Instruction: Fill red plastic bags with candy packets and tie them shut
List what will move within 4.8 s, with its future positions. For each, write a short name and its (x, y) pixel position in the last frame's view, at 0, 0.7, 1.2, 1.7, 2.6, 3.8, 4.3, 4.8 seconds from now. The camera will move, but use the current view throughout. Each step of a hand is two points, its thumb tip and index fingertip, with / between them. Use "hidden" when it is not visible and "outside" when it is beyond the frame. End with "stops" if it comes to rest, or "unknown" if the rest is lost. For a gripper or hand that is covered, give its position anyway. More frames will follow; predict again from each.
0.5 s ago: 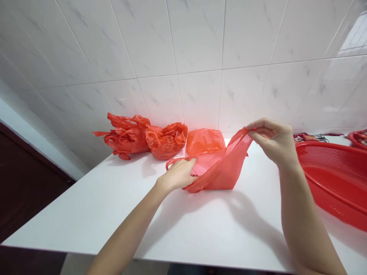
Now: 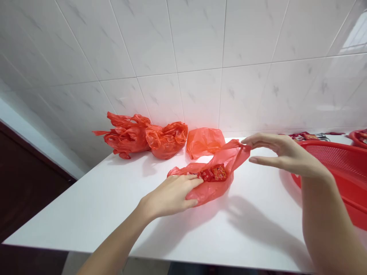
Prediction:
red plastic bag: (211, 183) (209, 165) (213, 173) (212, 174) (210, 171) (215, 190) (214, 193) (213, 193)
left hand: (194, 194)/(203, 187) (176, 145)/(176, 140) (195, 131)/(194, 118) (212, 128)/(211, 114) (193, 142)/(193, 139) (214, 160)/(213, 159) (218, 166)/(217, 173) (203, 173)/(211, 172)
right hand: (250, 157)/(244, 143) (231, 145)/(230, 147) (227, 139)/(230, 143) (215, 138)/(218, 144) (223, 158)/(217, 153) (222, 172)/(221, 171) (222, 168)/(219, 167) (214, 173)/(212, 168)

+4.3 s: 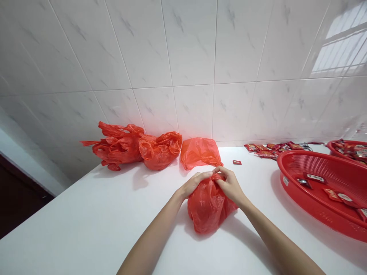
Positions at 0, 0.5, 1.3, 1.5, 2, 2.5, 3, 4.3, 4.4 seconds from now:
red plastic bag: (209, 206) (208, 206) (207, 206) (206, 208) (208, 204) (197, 180) (199, 177) (213, 207) (213, 208)
left hand: (213, 177)/(212, 184) (198, 185)/(205, 183) (203, 182)/(205, 182) (203, 181)/(203, 182) (201, 171)/(205, 176) (186, 166)/(181, 164) (195, 169)/(190, 161) (213, 178)/(203, 159) (218, 183)/(207, 162)
right hand: (216, 179)/(214, 177) (209, 185)/(207, 179) (212, 182)/(209, 171) (210, 183)/(203, 173) (215, 174)/(214, 177) (224, 163)/(225, 167) (220, 167)/(220, 168) (206, 188)/(201, 185) (207, 187)/(199, 184)

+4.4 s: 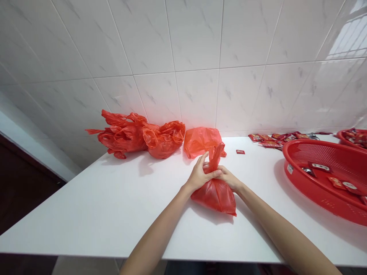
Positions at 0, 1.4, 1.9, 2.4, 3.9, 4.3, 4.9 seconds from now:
red plastic bag: (216, 192) (212, 191) (138, 195) (55, 199) stops
red plastic bag: (202, 141) (202, 141) (202, 141) (202, 141) (215, 155) (211, 151) (207, 166)
left hand: (220, 170)/(210, 150) (208, 157)/(208, 164) unknown
right hand: (210, 173)/(202, 171) (205, 183)/(203, 178) (209, 170)/(205, 173) (205, 175)/(205, 176) (234, 168)/(228, 153) (232, 164)/(228, 152) (217, 164)/(213, 152)

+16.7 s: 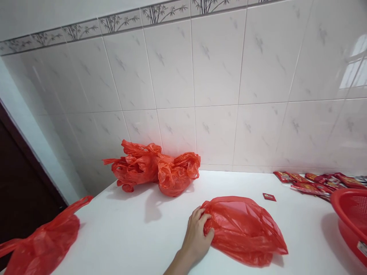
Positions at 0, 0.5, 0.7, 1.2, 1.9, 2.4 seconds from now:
handful of candy packets: hidden (350, 183) (275, 190) (239, 218) (239, 229) (239, 229)
left hand: (209, 229)/(212, 218) (213, 226)/(212, 215) (218, 228)/(216, 216) stops

